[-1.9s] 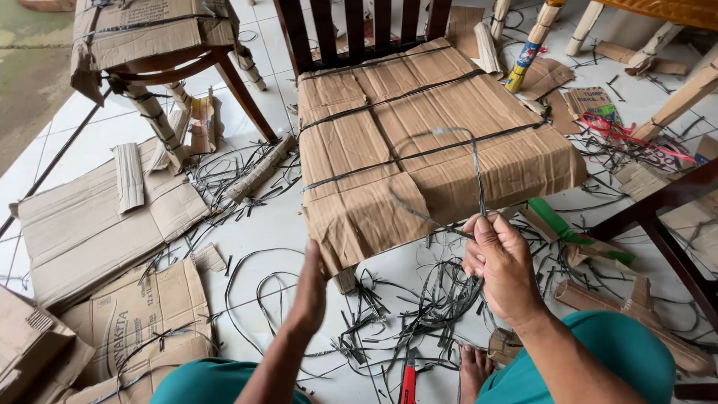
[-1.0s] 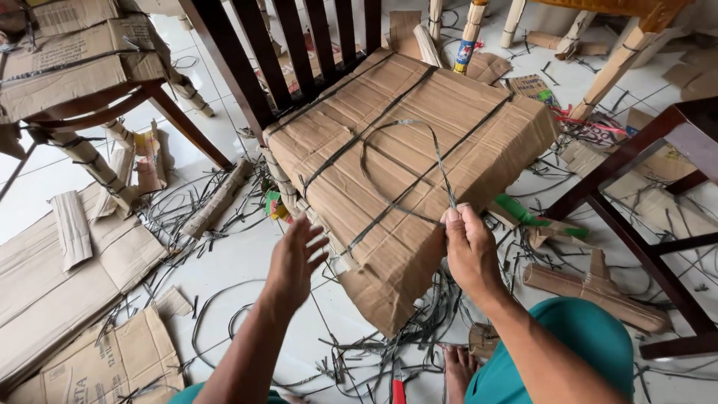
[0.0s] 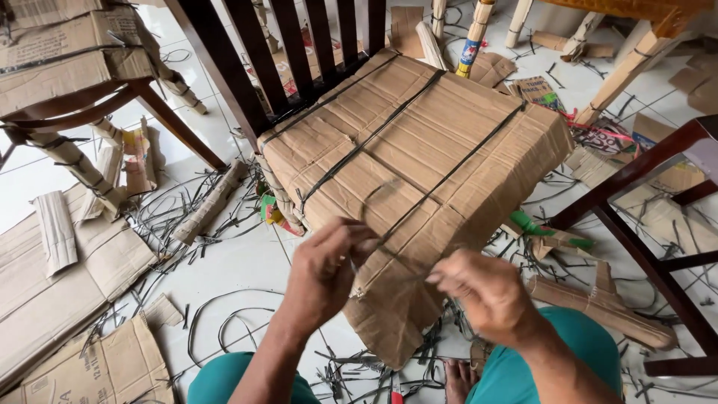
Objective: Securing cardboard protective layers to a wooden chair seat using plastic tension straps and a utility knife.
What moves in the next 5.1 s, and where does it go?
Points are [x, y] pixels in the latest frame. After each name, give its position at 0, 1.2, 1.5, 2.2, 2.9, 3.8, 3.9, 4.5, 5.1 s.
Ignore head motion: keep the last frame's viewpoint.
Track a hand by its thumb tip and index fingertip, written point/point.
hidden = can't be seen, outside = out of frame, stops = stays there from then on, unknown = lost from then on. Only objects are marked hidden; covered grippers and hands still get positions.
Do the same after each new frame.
black plastic strap: [398, 258] [429, 227] [384, 253] [390, 233] [442, 199] [367, 256] [369, 248] [335, 205] [375, 180]
left hand: [374, 244]/[375, 243] [344, 260]/[343, 213] [367, 264]/[363, 219] [359, 232]/[360, 241] [383, 243]/[382, 245] [337, 230]/[360, 230] [337, 224]/[359, 236] [327, 208]/[338, 202] [302, 225]/[316, 225]
right hand: [446, 280]/[435, 285] [423, 277]/[422, 225] [381, 264]/[381, 249] [406, 250]/[400, 256] [459, 220]/[440, 230] [388, 276]/[392, 242] [369, 277]/[380, 234] [359, 227]/[354, 219] [356, 153]/[357, 155]

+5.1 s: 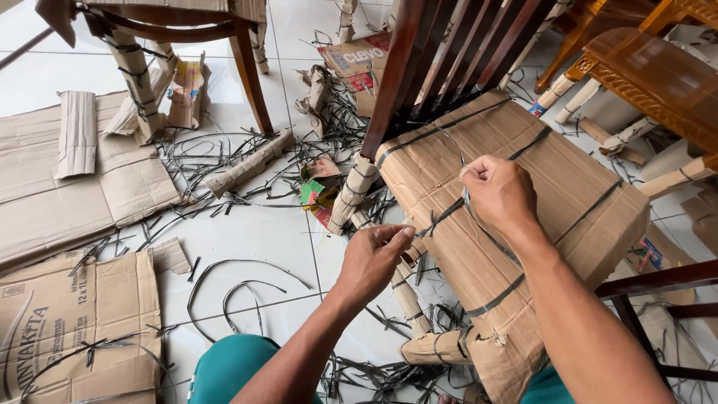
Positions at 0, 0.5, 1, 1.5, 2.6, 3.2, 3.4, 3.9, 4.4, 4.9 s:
dark wooden chair with cardboard-wrapped seat: [494, 196] [494, 196] [494, 196] [494, 196] [494, 196] [497, 184] [497, 194] [504, 196] [508, 196] [517, 199]
black plastic strap: [471, 208] [452, 203] [461, 198] [502, 219] [513, 164] [492, 206] [492, 206] [492, 206] [492, 206] [564, 230]
left hand: [413, 229]/[411, 231] [405, 226]/[406, 227] [401, 231]/[404, 230] [394, 226]/[396, 227] [391, 215]/[392, 213] [404, 163]/[404, 174] [412, 164]/[410, 172] [435, 200]/[437, 197] [430, 258]/[430, 277] [402, 189]/[401, 189]
right hand: [471, 177]/[466, 179] [439, 162]/[435, 166] [416, 140]/[417, 142] [553, 250]/[563, 228] [542, 185]/[536, 170] [489, 267]/[511, 211] [508, 340]/[503, 316] [550, 349]/[568, 312] [606, 333]/[621, 294] [601, 331]/[657, 301]

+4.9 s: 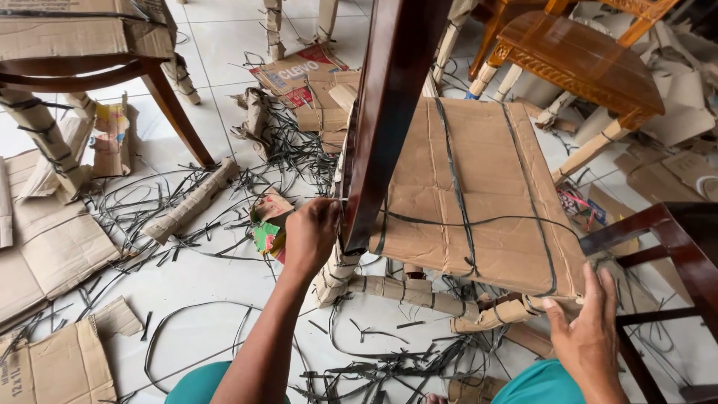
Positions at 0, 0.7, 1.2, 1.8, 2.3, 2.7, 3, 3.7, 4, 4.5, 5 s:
dark wooden chair with cardboard-wrapped seat: [454, 191] [470, 186] [471, 189] [429, 181] [454, 190] stops
black plastic strap: [482, 221] [500, 211] [503, 218] [384, 280] [382, 294] [385, 307] [391, 300] [401, 303] [403, 297] [516, 219] [502, 220]
left hand: [336, 204]/[337, 204] [344, 214]/[352, 228] [347, 222]/[356, 235] [353, 296]/[355, 301] [348, 329]/[353, 340] [346, 315]/[352, 316] [362, 309]/[366, 313] [366, 307]/[363, 301] [368, 310]/[367, 299] [365, 298]/[367, 298] [364, 299]/[368, 301]
right hand: [548, 304]/[589, 265] [563, 287]/[591, 246] [568, 281]/[587, 238] [542, 243]/[576, 209] [369, 358]/[371, 322] [363, 342]/[353, 318] [384, 347]/[389, 309] [363, 319]/[360, 313] [366, 322]/[363, 317] [406, 353]/[403, 360] [422, 337]/[413, 341]

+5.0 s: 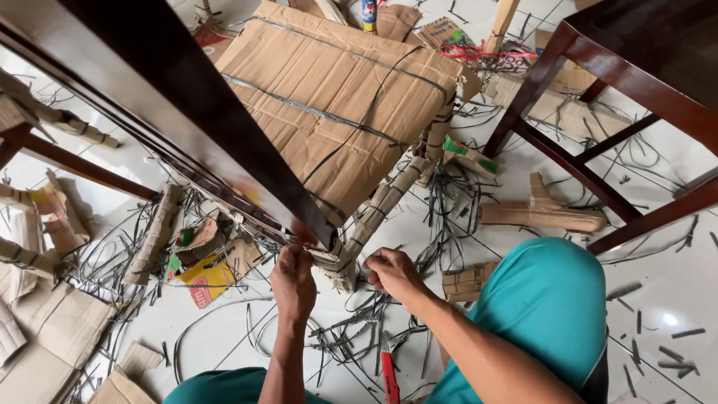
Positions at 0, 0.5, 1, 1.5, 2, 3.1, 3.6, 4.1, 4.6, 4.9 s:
dark wooden chair with cardboard-wrapped seat: [325, 112] [325, 112] [325, 112] [315, 113] [280, 169] [295, 183] stops
black plastic strap: [359, 123] [360, 126] [355, 134] [361, 123] [305, 193] [300, 201] [304, 196] [307, 188] [290, 189] [299, 191]
left hand: [304, 253]/[310, 253] [304, 255]/[301, 245] [300, 256]/[298, 248] [335, 248]/[306, 242] [240, 312]/[197, 294] [360, 256]/[373, 255] [380, 291]/[388, 305] [371, 272]/[376, 278] [379, 253]/[368, 259] [384, 245]/[375, 252]
right hand: [369, 262]/[365, 268] [357, 236]/[351, 237] [363, 212]/[362, 211] [408, 190]/[399, 186] [385, 223]/[386, 215] [429, 271]/[424, 271] [388, 265]/[383, 269] [396, 267]/[392, 277] [433, 238]/[425, 234] [435, 236]/[422, 233]

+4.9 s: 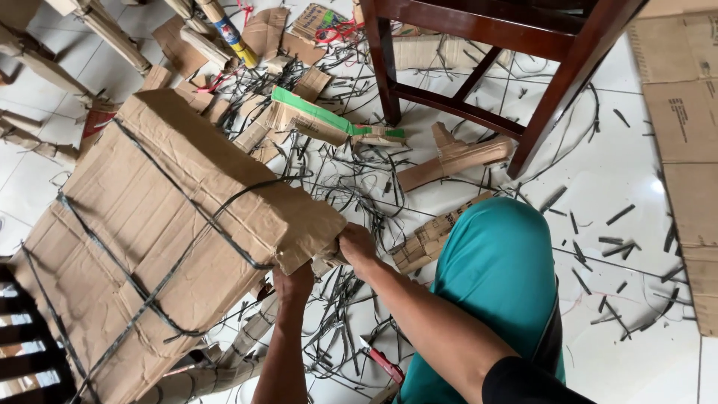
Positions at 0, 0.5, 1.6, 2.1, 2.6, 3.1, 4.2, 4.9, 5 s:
black plastic strap: [191, 247] [193, 245] [186, 254] [208, 242] [174, 279] [155, 281] [168, 284] [158, 291] [159, 288]
left hand: [310, 254]/[307, 264] [303, 251]/[304, 264] [319, 207]/[301, 201] [307, 209]/[292, 206] [283, 198]/[276, 194] [225, 187]/[231, 175] [207, 200]/[231, 212] [208, 202]/[221, 217] [209, 200]/[228, 210]
right hand: [333, 234]/[326, 234] [321, 206]/[320, 216] [271, 139]/[278, 156] [298, 149]/[315, 162] [242, 133]/[250, 150] [181, 153]/[204, 174] [293, 124]/[296, 129] [370, 380]/[384, 353] [372, 389]/[379, 350]

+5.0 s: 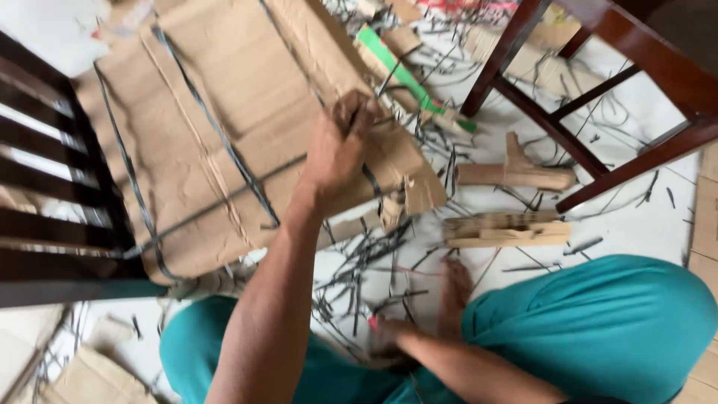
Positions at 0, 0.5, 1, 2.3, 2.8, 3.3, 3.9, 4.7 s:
black plastic strap: [275, 172] [278, 170] [277, 172] [269, 184] [268, 177] [263, 181] [270, 183] [355, 129]
red utility knife: [375, 323] [473, 270] [452, 151] [582, 140] hidden hidden hidden hidden
left hand: [372, 101]/[376, 121] [372, 98]/[371, 127] [368, 104]/[384, 124] [353, 99]/[349, 134] [340, 91]/[353, 117] [343, 94]/[357, 115] [346, 101]/[361, 123] [332, 106]/[345, 63]
right hand: [369, 353]/[379, 321] [476, 285]/[504, 299] [451, 175]/[442, 186] [555, 159]/[556, 132] unknown

